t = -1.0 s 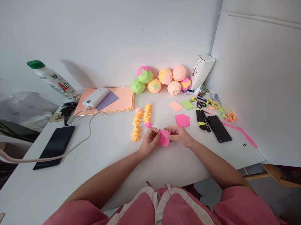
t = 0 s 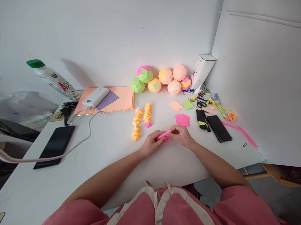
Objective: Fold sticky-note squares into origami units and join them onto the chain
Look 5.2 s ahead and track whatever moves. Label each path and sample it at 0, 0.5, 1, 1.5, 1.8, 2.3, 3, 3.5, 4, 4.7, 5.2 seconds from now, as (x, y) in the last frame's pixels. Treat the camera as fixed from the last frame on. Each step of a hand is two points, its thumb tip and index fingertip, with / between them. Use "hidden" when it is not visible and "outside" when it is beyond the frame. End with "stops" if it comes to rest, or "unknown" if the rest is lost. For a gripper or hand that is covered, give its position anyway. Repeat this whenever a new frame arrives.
pink creased sticky-note square: (165, 136) (165, 137) (165, 137) (164, 137) (164, 137) (164, 136) (164, 139) (166, 139) (166, 140) stops
left hand: (166, 138)/(169, 135) (165, 137)/(168, 138) (165, 137)/(165, 140) (165, 137)/(165, 140) (165, 137)/(165, 140) (165, 137)/(163, 140) (167, 138)/(164, 142) (165, 136)/(164, 138) (164, 136)/(164, 140) (165, 136)/(164, 141) (164, 137)/(161, 139)

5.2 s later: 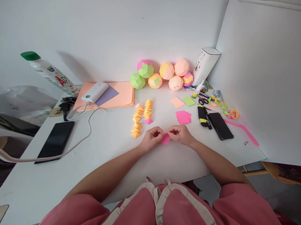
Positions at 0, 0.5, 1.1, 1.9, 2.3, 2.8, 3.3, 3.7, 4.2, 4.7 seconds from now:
pink creased sticky-note square: (166, 139) (165, 139) (166, 137) (166, 133) (168, 135) (167, 134) (166, 129) (168, 135) (167, 132) (166, 131)
left hand: (165, 134)/(162, 136) (165, 133)/(162, 136) (165, 132)/(162, 134) (161, 128)/(162, 131) (165, 134)/(164, 128) (166, 134)/(162, 128) (164, 131)/(160, 122) (165, 136)/(163, 123) (165, 135)/(168, 128) (166, 133)/(166, 126)

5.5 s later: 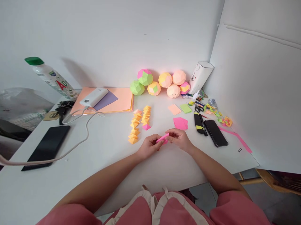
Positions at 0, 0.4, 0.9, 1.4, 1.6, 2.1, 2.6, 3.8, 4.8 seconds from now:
left hand: (164, 140)/(164, 143) (163, 140)/(167, 139) (163, 141)/(167, 140) (164, 141)/(167, 141) (164, 141)/(167, 141) (164, 141)/(166, 143) (164, 141)/(165, 144) (162, 138)/(163, 140) (158, 135)/(158, 140)
right hand: (166, 138)/(166, 134) (166, 138)/(166, 137) (166, 138)/(166, 137) (167, 137)/(166, 136) (167, 137)/(166, 136) (167, 137)/(168, 137) (166, 139)/(165, 136) (167, 139)/(164, 140) (167, 137)/(166, 140)

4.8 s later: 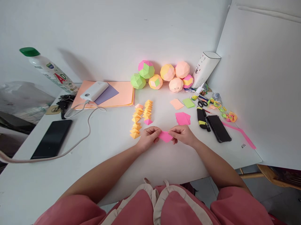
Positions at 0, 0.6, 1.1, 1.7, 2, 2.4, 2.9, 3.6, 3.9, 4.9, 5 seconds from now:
left hand: (160, 130)/(160, 135) (163, 133)/(162, 136) (164, 134)/(162, 137) (164, 134)/(162, 137) (164, 134)/(161, 137) (162, 131)/(160, 134) (160, 130)/(158, 134) (163, 133)/(161, 134) (164, 135)/(164, 128) (165, 136)/(168, 130) (165, 136)/(168, 131)

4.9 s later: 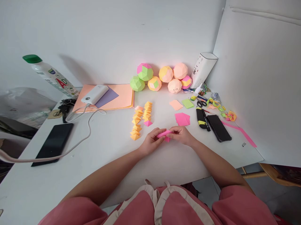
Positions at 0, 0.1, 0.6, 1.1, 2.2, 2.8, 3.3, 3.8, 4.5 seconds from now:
left hand: (165, 136)/(168, 131) (165, 136)/(168, 132) (165, 137)/(169, 133) (165, 138)/(169, 135) (165, 134)/(163, 137) (164, 134)/(162, 135) stops

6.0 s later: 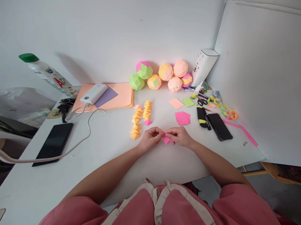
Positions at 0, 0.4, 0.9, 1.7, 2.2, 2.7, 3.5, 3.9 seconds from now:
pink creased sticky-note square: (166, 139) (169, 138) (167, 140) (166, 140) (168, 135) (165, 135) (163, 133) (164, 136)
left hand: (165, 133)/(162, 135) (160, 131)/(158, 133) (165, 137)/(162, 137) (164, 134)/(162, 135) (160, 129)/(160, 130) (162, 131)/(159, 128) (163, 134)/(164, 128) (165, 135)/(166, 129)
right hand: (166, 135)/(163, 135) (168, 134)/(167, 135) (166, 136)/(166, 138) (166, 136)/(166, 138) (170, 131)/(170, 133) (169, 130)/(168, 127) (167, 134)/(165, 131) (167, 134)/(165, 133)

